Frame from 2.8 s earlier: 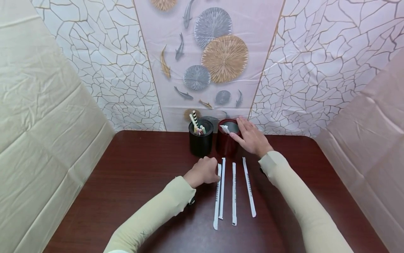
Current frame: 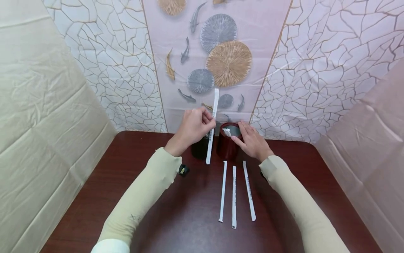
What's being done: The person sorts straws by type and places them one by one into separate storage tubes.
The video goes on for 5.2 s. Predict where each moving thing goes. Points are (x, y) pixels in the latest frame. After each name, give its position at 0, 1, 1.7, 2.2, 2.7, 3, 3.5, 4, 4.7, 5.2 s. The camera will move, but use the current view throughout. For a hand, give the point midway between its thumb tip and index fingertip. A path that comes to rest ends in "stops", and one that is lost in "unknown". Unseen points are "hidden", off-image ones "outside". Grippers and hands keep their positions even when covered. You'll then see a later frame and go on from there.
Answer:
white paper-wrapped straw: (213, 126) (217, 110) (225, 120) (228, 128) stops
left hand: (216, 121) (218, 106) (226, 115) (225, 110) (227, 128) (224, 152) (224, 173) (226, 179) stops

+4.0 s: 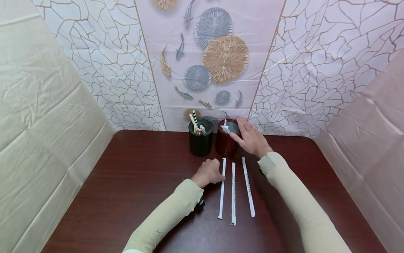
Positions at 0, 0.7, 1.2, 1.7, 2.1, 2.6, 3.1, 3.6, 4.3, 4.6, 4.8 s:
white paper-wrapped straw: (222, 188) (221, 188) (219, 184) (214, 174) (212, 163) (212, 138) (215, 106) (213, 100) (221, 112) stops
left hand: (225, 176) (226, 177) (224, 176) (220, 168) (217, 156) (217, 131) (218, 103) (216, 99) (222, 110) (223, 113) (224, 113)

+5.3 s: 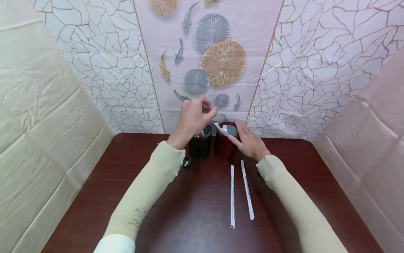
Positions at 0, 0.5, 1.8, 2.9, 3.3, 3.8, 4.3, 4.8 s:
white paper-wrapped straw: (232, 197) (232, 197) (232, 197) (226, 193) (217, 189) (208, 179) (207, 156) (211, 112)
left hand: (218, 108) (219, 146) (237, 188) (230, 187) (221, 182) (213, 173) (208, 151) (213, 111)

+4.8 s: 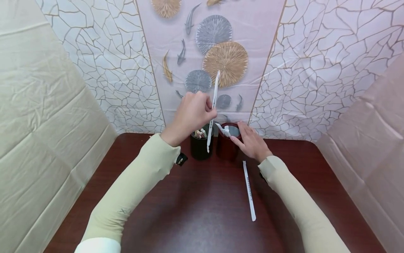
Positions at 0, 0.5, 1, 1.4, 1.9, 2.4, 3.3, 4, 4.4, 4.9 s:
white paper-wrapped straw: (213, 112) (215, 91) (220, 95) (224, 110) (226, 117) (222, 128) stops
left hand: (215, 112) (218, 91) (224, 96) (226, 108) (228, 114) (226, 113) (238, 168) (248, 185) (254, 185) (248, 187)

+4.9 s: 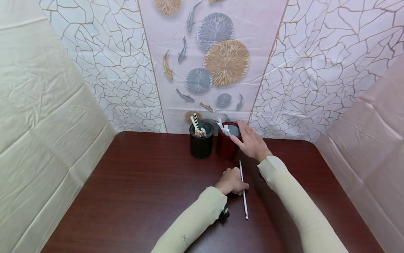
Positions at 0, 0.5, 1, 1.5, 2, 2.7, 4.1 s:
white paper-wrapped straw: (244, 190) (229, 187) (219, 187) (209, 175) (201, 145) (212, 90) (230, 111)
left hand: (248, 186) (233, 185) (223, 185) (213, 174) (205, 146) (215, 96) (235, 111)

